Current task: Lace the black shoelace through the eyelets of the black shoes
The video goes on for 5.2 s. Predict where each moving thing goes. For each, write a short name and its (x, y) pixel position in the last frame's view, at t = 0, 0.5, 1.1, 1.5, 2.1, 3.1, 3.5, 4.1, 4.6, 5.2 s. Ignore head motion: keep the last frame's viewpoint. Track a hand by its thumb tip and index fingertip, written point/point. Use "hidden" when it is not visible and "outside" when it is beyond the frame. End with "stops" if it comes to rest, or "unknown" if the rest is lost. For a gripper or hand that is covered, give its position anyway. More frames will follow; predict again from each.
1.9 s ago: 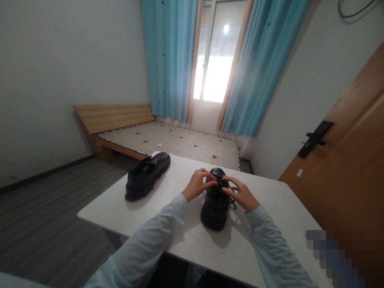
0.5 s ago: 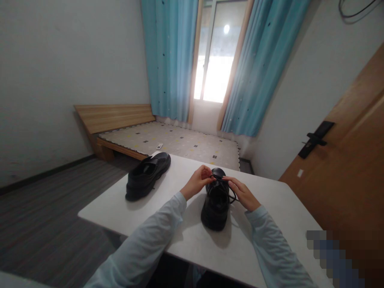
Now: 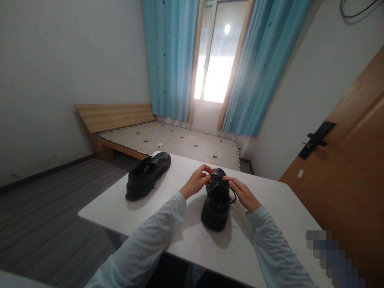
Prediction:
left hand: (212, 177)/(212, 174) (212, 183)/(214, 177) (208, 172)/(209, 172) (208, 169)/(208, 169) (207, 168)/(209, 166) (213, 181)/(217, 179) stops
right hand: (229, 181)/(223, 180) (229, 181)/(222, 179) (226, 186)/(222, 180) (225, 187)/(222, 180) (225, 188)/(222, 180) (228, 183)/(228, 184) (225, 183)/(226, 184) (227, 179)/(227, 182) stops

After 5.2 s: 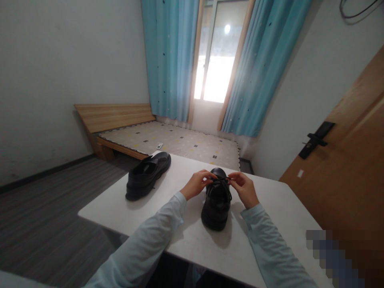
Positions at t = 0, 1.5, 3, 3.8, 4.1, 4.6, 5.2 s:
left hand: (212, 181)/(217, 179) (218, 185)/(217, 178) (219, 187)/(218, 179) (219, 188)/(218, 179) (219, 188)/(217, 179) (219, 186)/(218, 179) (214, 180)/(215, 179)
right hand: (228, 179)/(229, 177) (238, 178)/(240, 179) (232, 188)/(234, 190) (234, 184)/(237, 186) (238, 182)/(241, 185) (241, 182)/(243, 179) (223, 192)/(223, 176)

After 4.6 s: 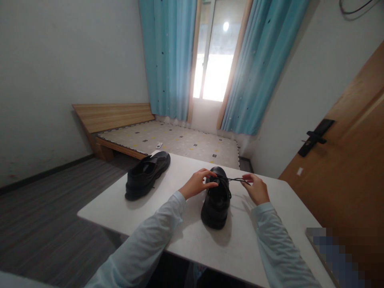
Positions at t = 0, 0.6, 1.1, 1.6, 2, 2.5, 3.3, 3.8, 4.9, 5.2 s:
black shoelace: (230, 179) (221, 178) (220, 177) (219, 178) (220, 178) (219, 178) (219, 178) (219, 178) (217, 176) (216, 176)
left hand: (218, 185)/(217, 178) (213, 179)/(214, 178) (215, 179)/(214, 178) (213, 177)/(213, 177) (213, 176)/(213, 177) (215, 177)/(214, 178) (212, 180)/(213, 181) (210, 180)/(212, 183) (208, 177)/(212, 174) (204, 176)/(210, 174)
right hand: (240, 181)/(242, 178) (222, 191)/(222, 175) unknown

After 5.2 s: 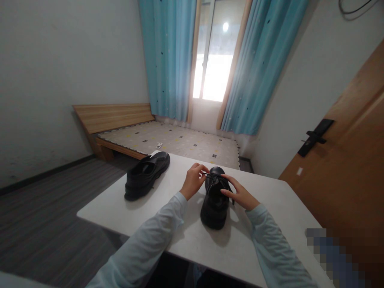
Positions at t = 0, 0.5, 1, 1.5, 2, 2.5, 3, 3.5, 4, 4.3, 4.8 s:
black shoelace: (215, 176) (215, 176) (215, 175) (215, 175) (214, 175) (214, 174) (214, 175) (221, 179) (225, 181) stops
left hand: (203, 176)/(209, 174) (206, 173)/(209, 175) (209, 170)/(210, 173) (209, 169)/(209, 172) (208, 171)/(209, 173) (206, 174)/(206, 173) (203, 175)/(203, 173) (210, 178)/(210, 167) (217, 187)/(214, 173) stops

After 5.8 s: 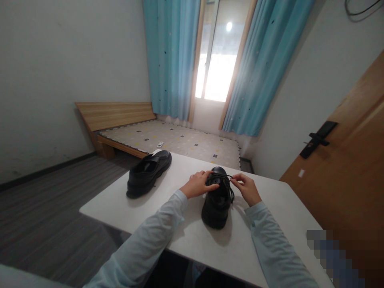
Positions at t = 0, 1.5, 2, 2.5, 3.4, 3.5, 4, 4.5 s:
left hand: (218, 187)/(214, 173) (219, 186)/(214, 173) (219, 186)/(211, 167) (219, 186)/(213, 169) (219, 186)/(214, 170) (219, 186)/(214, 171) (219, 186)/(214, 171) (214, 176)/(213, 173)
right hand: (230, 179)/(232, 180) (239, 176)/(240, 177) (245, 175)/(249, 176) (249, 175)/(253, 174) (255, 172)/(257, 173) (258, 172)/(260, 172) (249, 174)/(249, 175) (229, 181)/(229, 174)

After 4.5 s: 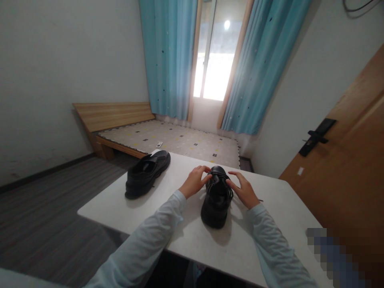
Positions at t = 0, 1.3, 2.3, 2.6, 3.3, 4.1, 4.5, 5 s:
black shoelace: (223, 177) (218, 175) stops
right hand: (227, 180)/(227, 173) (221, 185)/(223, 172) stops

